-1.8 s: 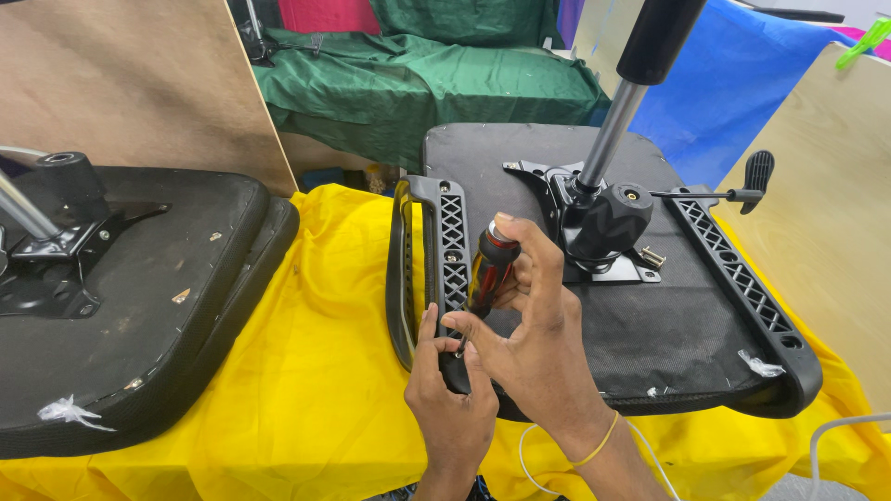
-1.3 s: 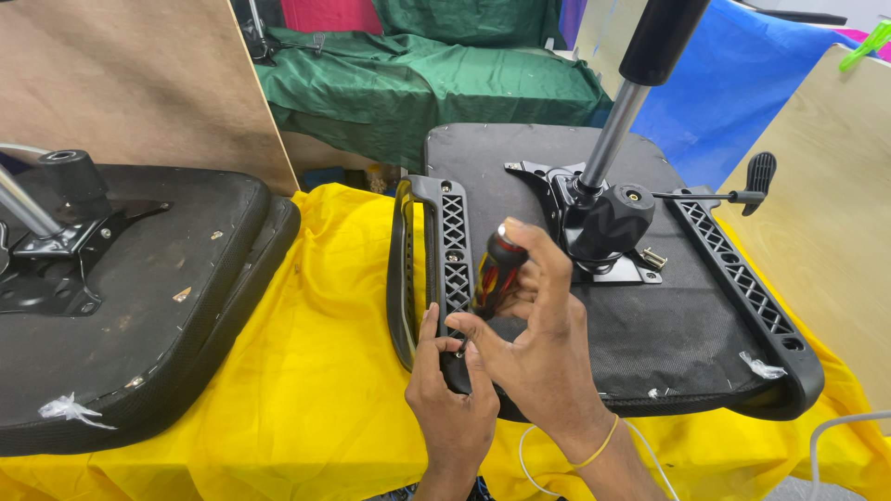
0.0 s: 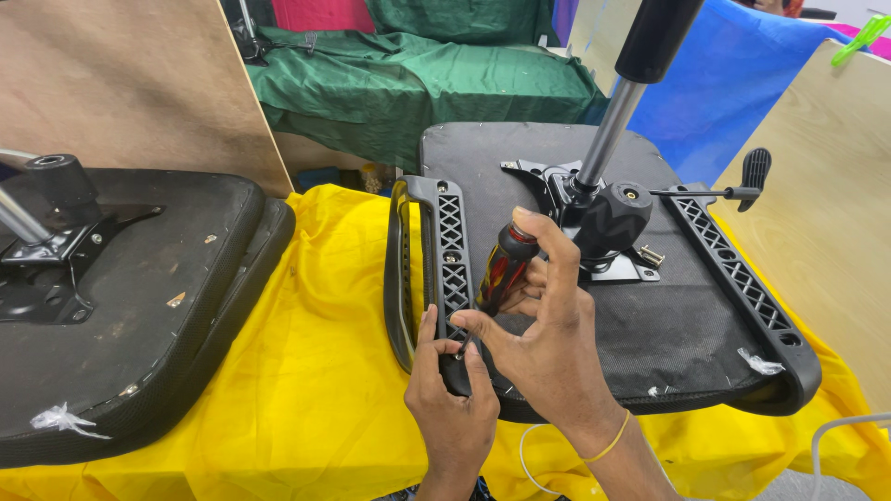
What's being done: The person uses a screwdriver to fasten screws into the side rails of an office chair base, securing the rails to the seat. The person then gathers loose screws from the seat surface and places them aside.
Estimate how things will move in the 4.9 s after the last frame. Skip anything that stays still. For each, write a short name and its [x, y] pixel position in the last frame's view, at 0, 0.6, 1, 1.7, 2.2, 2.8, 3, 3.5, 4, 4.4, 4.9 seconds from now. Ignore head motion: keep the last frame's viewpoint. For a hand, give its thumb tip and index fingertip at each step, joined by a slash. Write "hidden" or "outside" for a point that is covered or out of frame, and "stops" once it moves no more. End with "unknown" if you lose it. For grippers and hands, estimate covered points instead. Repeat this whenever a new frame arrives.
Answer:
left hand: [472, 350]/[459, 351] [474, 353]/[458, 348] [481, 353]/[454, 325] [490, 356]/[470, 357] [498, 364]/[446, 318] [508, 359]/[475, 345] [501, 358]/[469, 343] stops
right hand: [455, 313]/[523, 214] [451, 319]/[503, 219] [468, 323]/[497, 221] [484, 321]/[505, 223] [479, 320]/[528, 216] [486, 322]/[493, 228] [475, 329]/[504, 227] [487, 324]/[484, 227] [493, 326]/[491, 232] [481, 324]/[506, 220] [507, 326]/[499, 235]

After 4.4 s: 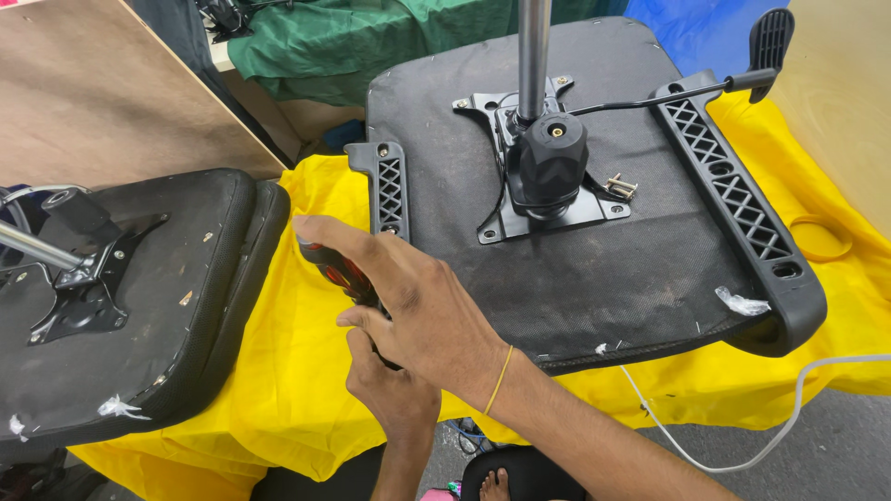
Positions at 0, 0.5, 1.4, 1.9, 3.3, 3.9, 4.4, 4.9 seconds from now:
red and black screwdriver: [345, 276] [325, 289] [330, 292] [316, 298] [307, 292] [316, 291] [310, 298] [382, 154]
left hand: [430, 325]/[386, 323] [433, 328]/[383, 321] [428, 329]/[378, 323] [426, 336]/[379, 334] [426, 333]/[378, 342] [417, 340]/[370, 312] [388, 332]/[360, 319] [374, 272]/[346, 248]
right hand: [346, 322]/[311, 221] [364, 323]/[287, 247] [338, 331]/[286, 244] [345, 332]/[270, 252] [331, 317]/[278, 229] [327, 328]/[298, 242] [302, 324]/[290, 237] [370, 170]/[390, 82]

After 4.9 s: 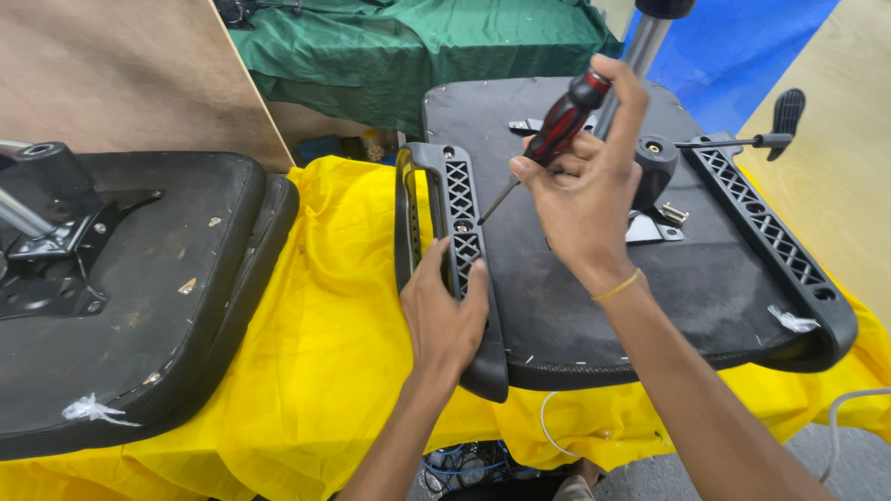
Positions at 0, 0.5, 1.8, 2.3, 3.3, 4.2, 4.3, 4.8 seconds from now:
red and black screwdriver: [547, 142] [508, 143] [488, 140] [490, 130] [497, 137] [487, 144] stops
left hand: [478, 260]/[443, 235] [468, 237]/[455, 217] [467, 226]/[460, 216] [474, 228]/[462, 212] [476, 230]/[466, 218] [482, 191]/[472, 193] [484, 191]/[467, 187] [490, 193]/[473, 187]
right hand: [515, 158]/[597, 76] [479, 166]/[538, 74] [461, 151]/[506, 67] [456, 128]/[491, 72] [466, 117]/[480, 71] [495, 89]/[467, 64] [476, 87]/[469, 72] [478, 88]/[466, 74]

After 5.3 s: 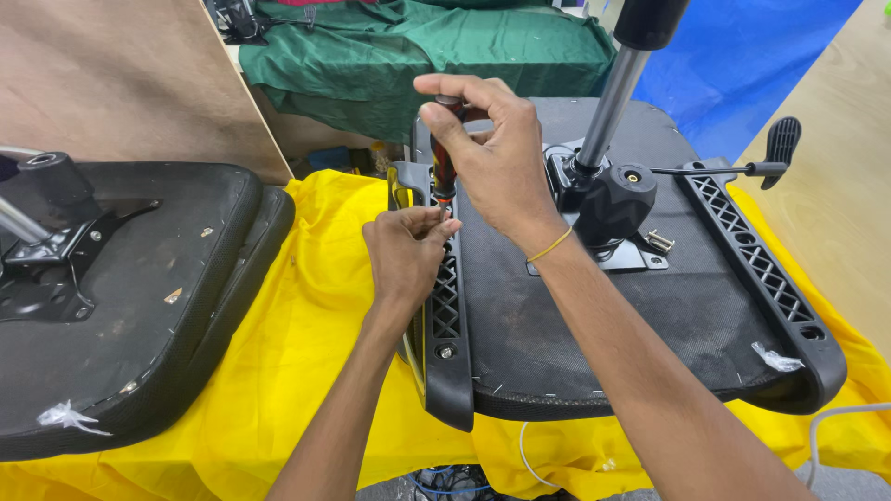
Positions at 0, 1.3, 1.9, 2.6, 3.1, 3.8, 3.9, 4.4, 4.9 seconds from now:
left hand: [457, 218]/[442, 210] [461, 222]/[438, 220] [457, 218]/[449, 210] [452, 225]/[449, 222] [454, 228]/[452, 217] [455, 222]/[441, 218] [457, 225]/[442, 221] stops
right hand: [431, 113]/[422, 89] [435, 123]/[427, 90] [456, 107]/[430, 80] [431, 116]/[408, 91] [452, 113]/[424, 83] [427, 117]/[425, 84] [433, 115]/[428, 87] [421, 114]/[442, 96] [429, 113]/[435, 88]

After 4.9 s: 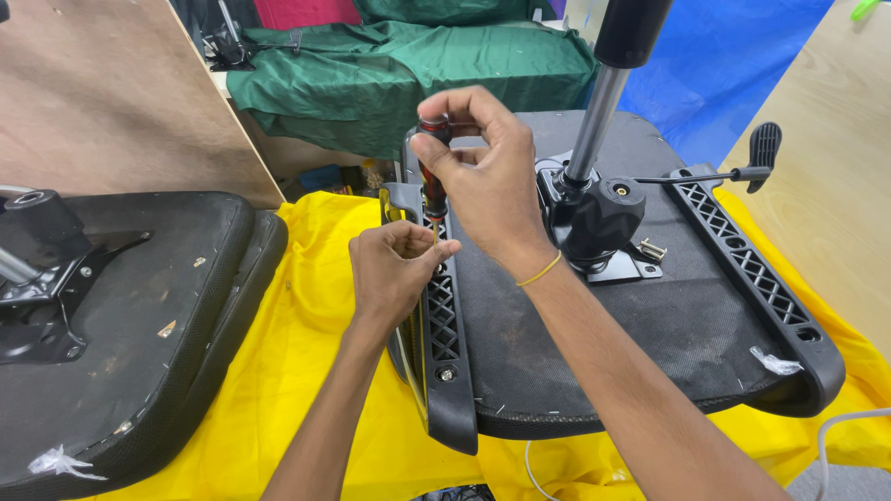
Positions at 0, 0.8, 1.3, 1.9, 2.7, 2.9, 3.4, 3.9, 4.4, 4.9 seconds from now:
left hand: [452, 246]/[433, 245] [449, 248]/[432, 241] [452, 242]/[431, 224] [446, 237]/[431, 229] [443, 270]/[427, 265] [452, 260]/[424, 263] [448, 264]/[418, 253] [448, 264]/[418, 265] [441, 268]/[423, 262] [442, 268]/[424, 262]
right hand: [416, 138]/[421, 114] [428, 128]/[421, 99] [420, 121]/[418, 99] [426, 118]/[399, 95] [411, 154]/[409, 112] [431, 149]/[416, 103] [418, 147]/[405, 106] [420, 145]/[402, 100] [424, 137]/[412, 95] [422, 148]/[424, 118]

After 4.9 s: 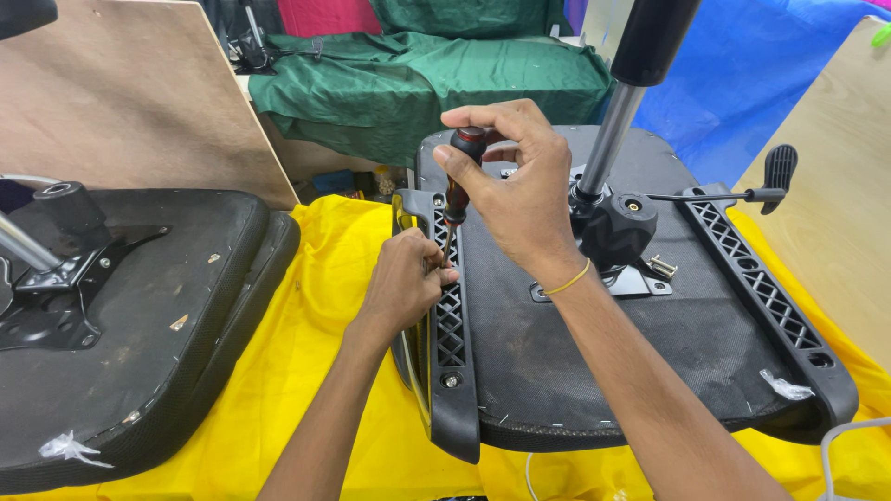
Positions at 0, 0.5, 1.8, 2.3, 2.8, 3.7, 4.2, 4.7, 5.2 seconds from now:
red and black screwdriver: [457, 196] [449, 194] [822, 185] outside [784, 259] [458, 128] [461, 127] [468, 129] [455, 130]
silver screw: [445, 269] [443, 268] [588, 296] [629, 281] [666, 267] stops
left hand: [456, 273]/[438, 267] [454, 274]/[434, 270] [587, 300]/[593, 287] [690, 258]/[696, 226] [489, 362]/[481, 329] [472, 269]/[434, 225] [474, 270]/[438, 229] [472, 274]/[436, 233] [478, 237]/[411, 183]
right hand: [444, 153]/[447, 124] [436, 154]/[439, 116] outside outside [834, 221]/outside [454, 91]/[472, 51] [453, 97]/[464, 56] [462, 98]/[476, 57] [452, 111]/[464, 61]

